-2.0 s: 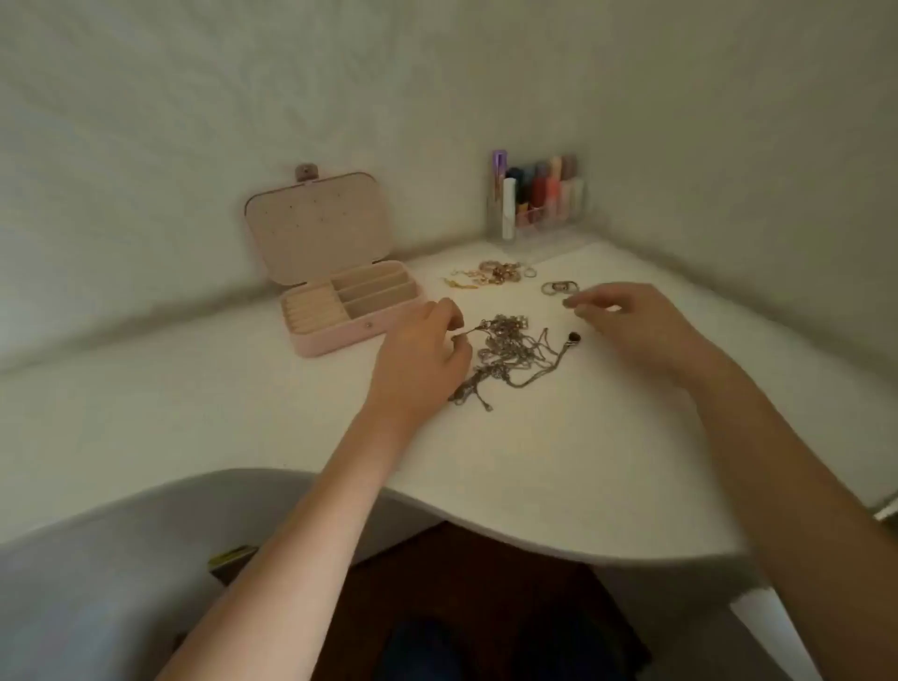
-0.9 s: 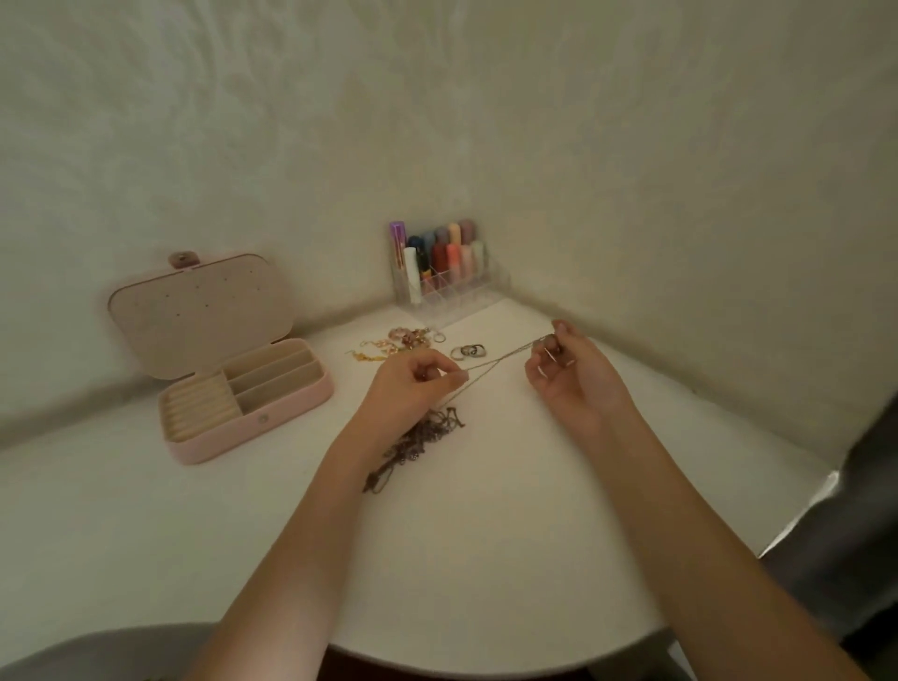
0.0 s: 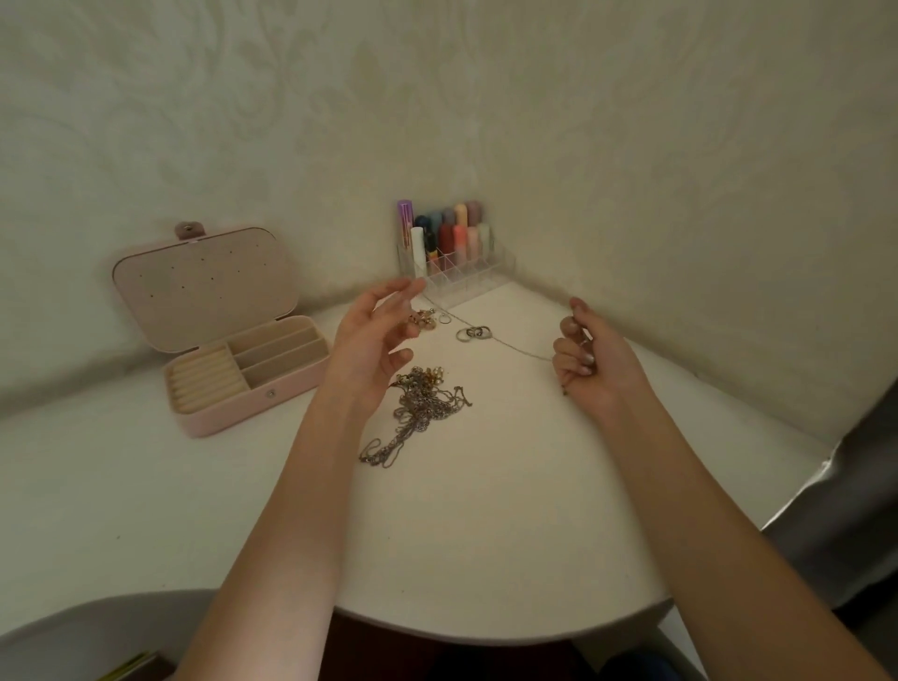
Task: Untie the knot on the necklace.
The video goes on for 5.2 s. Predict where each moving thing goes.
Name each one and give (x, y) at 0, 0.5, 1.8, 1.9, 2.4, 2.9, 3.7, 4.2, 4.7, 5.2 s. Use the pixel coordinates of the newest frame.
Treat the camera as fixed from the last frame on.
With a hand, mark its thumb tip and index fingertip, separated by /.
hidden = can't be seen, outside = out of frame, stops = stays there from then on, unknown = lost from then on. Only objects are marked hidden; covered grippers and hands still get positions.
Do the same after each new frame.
dark chain necklace with pendant: (505, 344) (499, 369) (541, 348) (541, 348) (564, 365) (528, 363) (518, 366) (536, 353) stops
thin gold necklace: (432, 375) hidden hidden hidden hidden hidden hidden hidden (364, 392) (351, 350)
tangled bunch of silver chains: (421, 407) (421, 407) (421, 407) (421, 407) (421, 407) (421, 407) (405, 412) (371, 436) (351, 432) (348, 439)
left hand: (414, 302)/(412, 282) (502, 344)/(503, 319) (474, 353)/(480, 349) (471, 356)/(478, 350) (510, 390)/(519, 376) (472, 398)/(494, 407) (389, 406)/(398, 378) (355, 419)/(374, 398) (326, 424)/(339, 396) (319, 412)/(330, 400)
right hand: (567, 311)/(573, 307) (499, 317)/(495, 316) (609, 323)/(608, 319) (613, 322)/(611, 316) (585, 312)/(584, 310) (568, 321)/(573, 323) (562, 330)/(570, 335) (380, 410)/(371, 387) (374, 377)/(378, 378) (337, 268)/(336, 273)

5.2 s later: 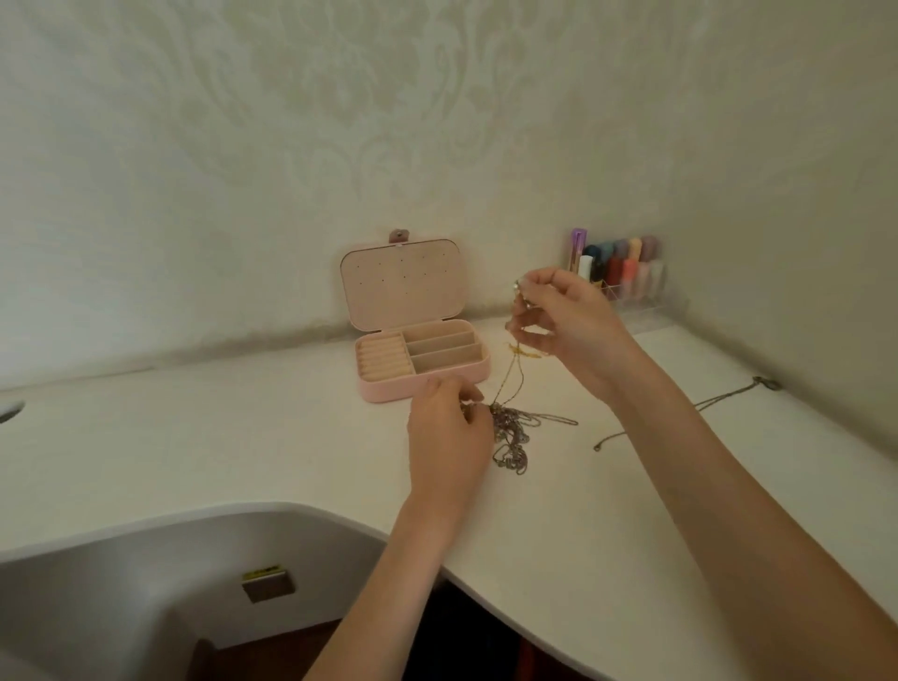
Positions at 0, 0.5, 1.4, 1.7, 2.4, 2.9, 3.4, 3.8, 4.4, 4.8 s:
thin gold necklace: (515, 358) (530, 357) (524, 372) (527, 377) (550, 376) (534, 367) (515, 406) (505, 415) (515, 425) (532, 429)
tangled bunch of silver chains: (509, 434) (509, 442) (479, 455) (475, 447) (480, 452) (475, 445) (470, 445) (469, 446) stops
left hand: (469, 407)/(481, 399) (479, 368)/(501, 386) (445, 347)/(462, 368) (452, 355)/(464, 375) (496, 397)/(489, 410) (480, 364)/(449, 380) (470, 366)/(424, 379) (478, 371)/(432, 381) (463, 362)/(439, 381) (453, 359)/(433, 383)
right hand: (517, 284)/(516, 287) (558, 288)/(560, 289) (559, 289)/(556, 291) (561, 294)/(559, 297) (598, 269)/(593, 269) (606, 275)/(605, 278) (529, 371)/(519, 382) (479, 384)/(485, 375) (496, 350)/(501, 363) (481, 384)/(489, 387)

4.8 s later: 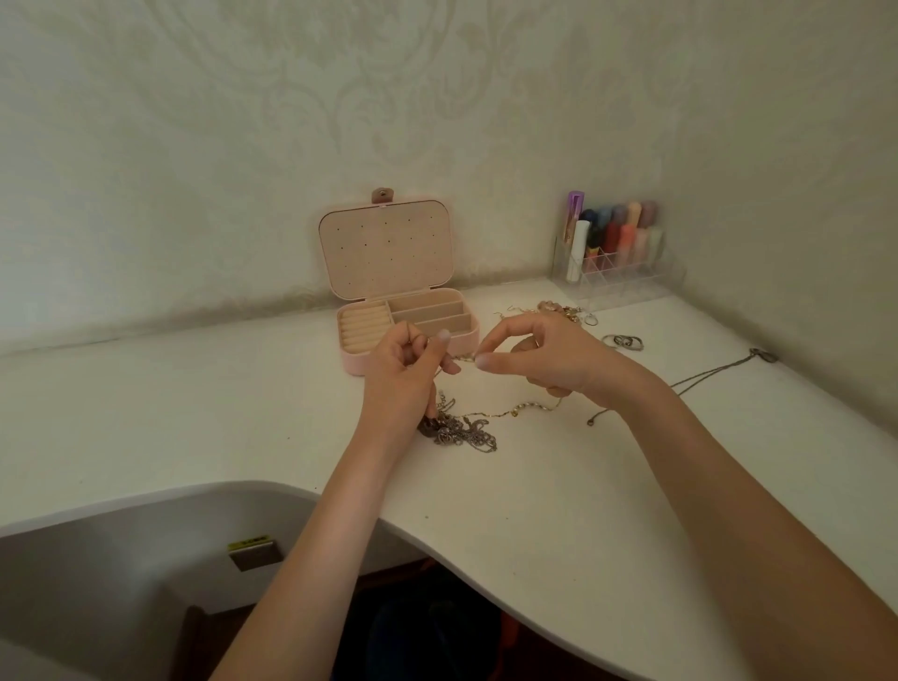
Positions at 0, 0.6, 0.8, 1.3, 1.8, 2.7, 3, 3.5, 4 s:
thin gold necklace: (525, 404) (523, 406) (520, 406) (491, 404) (497, 405) (500, 395) (499, 398) (505, 393) (521, 378)
tangled bunch of silver chains: (455, 428) (454, 430) (451, 430) (453, 430) (449, 428) (484, 434) stops
left hand: (441, 330)/(419, 356) (443, 331)/(420, 354) (433, 322)/(413, 351) (402, 301)/(428, 344) (384, 299)/(412, 333) (445, 333)/(439, 383) (446, 338)/(445, 382) (484, 354)/(479, 380) (499, 341)/(501, 344)
right hand: (471, 357)/(479, 360) (489, 326)/(491, 336) (488, 350)/(490, 364) (439, 344)/(456, 402) (449, 362)/(450, 380) (474, 358)/(488, 377) (523, 399)/(513, 384) (510, 366)/(514, 369) (519, 319)/(517, 311)

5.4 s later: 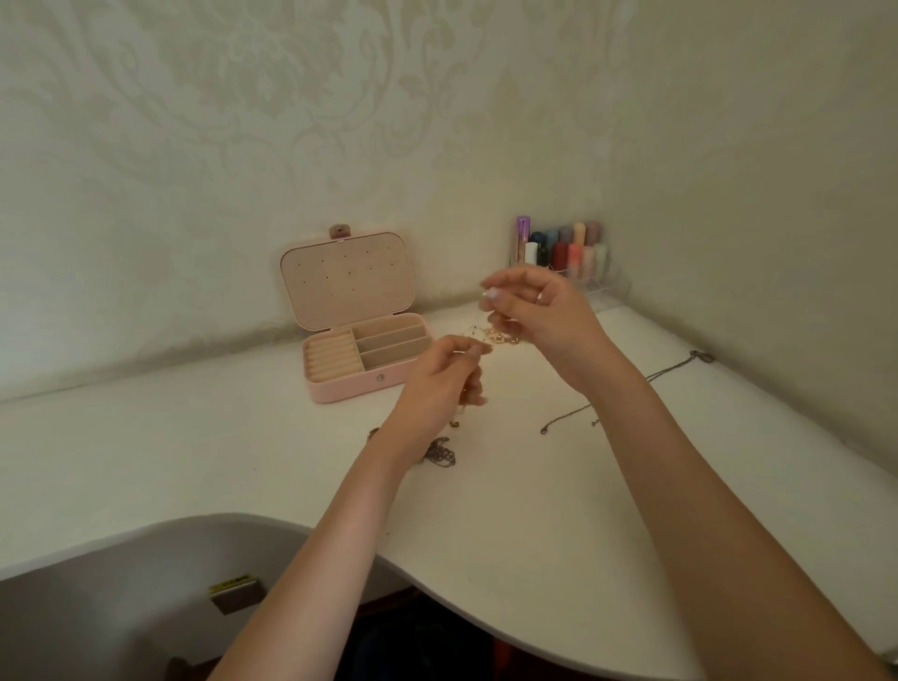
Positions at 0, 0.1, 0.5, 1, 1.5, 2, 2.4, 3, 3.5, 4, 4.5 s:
thin gold necklace: (473, 351) (495, 344) (653, 370) (695, 404) (691, 420) (637, 430) stops
tangled bunch of silver chains: (436, 452) (436, 452) (436, 452) (436, 452) (436, 452) (436, 452) (436, 452) (396, 432) (393, 410) stops
left hand: (476, 350)/(491, 352) (473, 353)/(499, 367) (582, 395)/(587, 402) (635, 439)/(645, 435) (629, 433)/(636, 406) (622, 447)/(598, 390) (539, 411)/(530, 359) (397, 417)/(396, 422) (403, 375)/(404, 387) (395, 383)/(387, 382) (411, 395)/(404, 379)
right hand: (487, 295)/(482, 286) (531, 287)/(526, 280) (684, 338)/(688, 333) (709, 365)/(705, 364) (705, 340)/(700, 346) (668, 361)/(680, 344) (585, 367)/(578, 336) (408, 419)/(417, 421) (406, 387)/(425, 385) (414, 377)/(411, 378) (426, 375)/(419, 362)

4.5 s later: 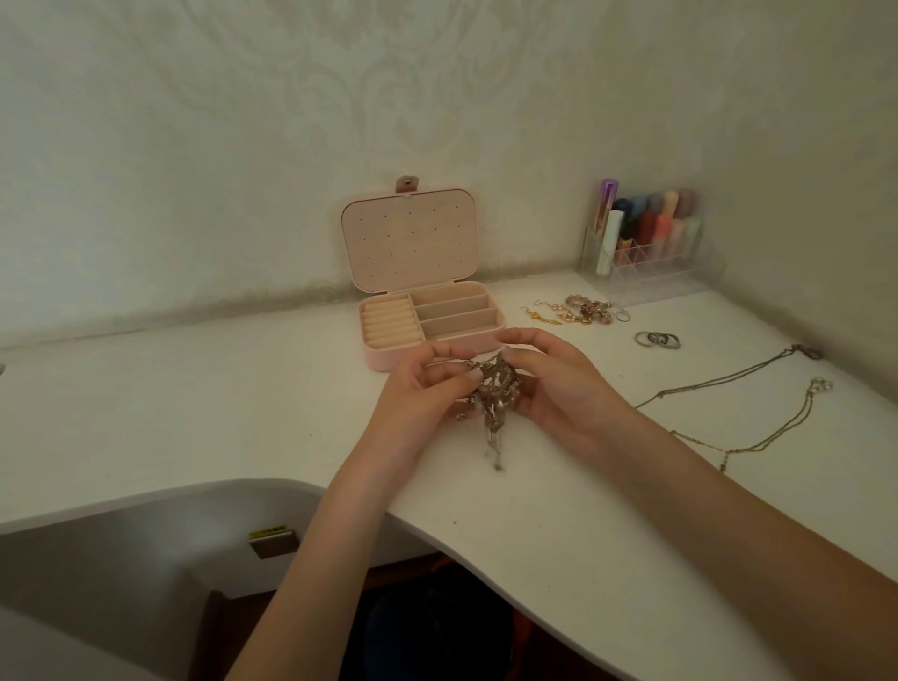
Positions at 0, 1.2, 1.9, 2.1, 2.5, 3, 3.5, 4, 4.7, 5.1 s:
tangled bunch of silver chains: (492, 390) (478, 395) (491, 400) (477, 403) (474, 416) (479, 421) (476, 417) (476, 421) (495, 409) (514, 417)
left hand: (480, 373)/(476, 355) (461, 375)/(453, 342) (462, 374)/(472, 346) (460, 367)/(474, 341) (485, 363)/(493, 369) (508, 370)/(501, 373) (497, 356)/(504, 357) (476, 353)/(477, 360) (402, 317)/(446, 356) (409, 302)/(436, 361)
right hand: (497, 351)/(491, 337) (487, 362)/(487, 358) (458, 390)/(460, 385) (468, 363)/(468, 367) (530, 301)/(533, 311) (524, 297)/(519, 310) (495, 332)/(504, 344) (516, 312)/(519, 322) (520, 310)/(523, 322) (530, 302)/(535, 310)

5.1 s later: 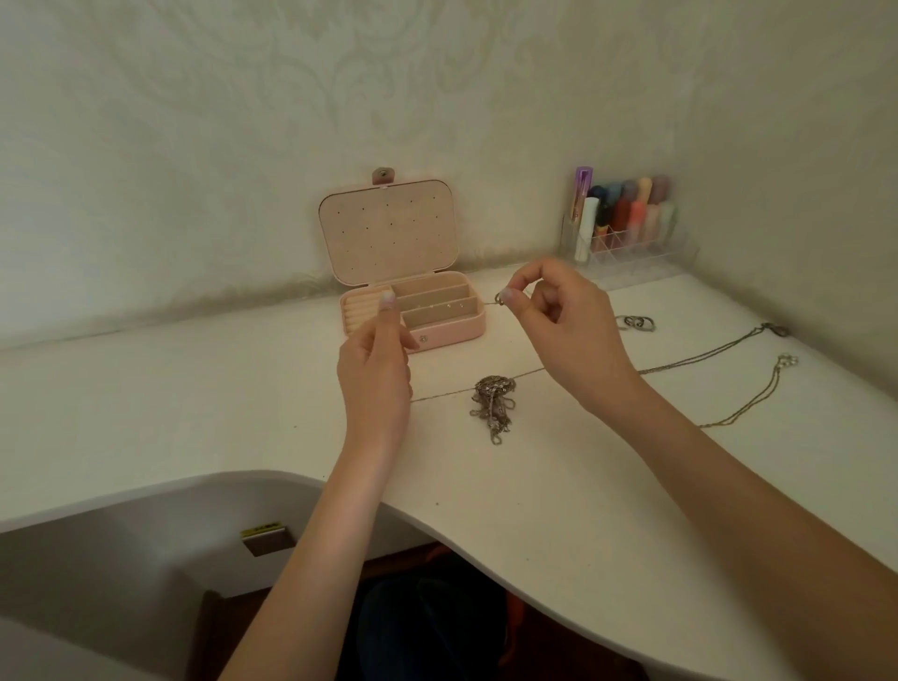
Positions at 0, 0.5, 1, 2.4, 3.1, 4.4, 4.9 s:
tangled bunch of silver chains: (492, 400) (513, 412) (481, 389) (486, 389) (488, 372) (495, 364) (489, 346)
left hand: (386, 291)/(415, 348) (515, 398)/(509, 402) (469, 351)/(477, 362) (447, 331)/(457, 343) (428, 327)/(423, 328) (400, 360)/(408, 354) (373, 340)/(376, 342)
right hand: (505, 287)/(510, 295) (544, 252)/(545, 264) (484, 330)/(480, 335) (465, 353)/(471, 386) (490, 331)/(498, 358) (526, 290)/(533, 316) (530, 276)/(540, 307)

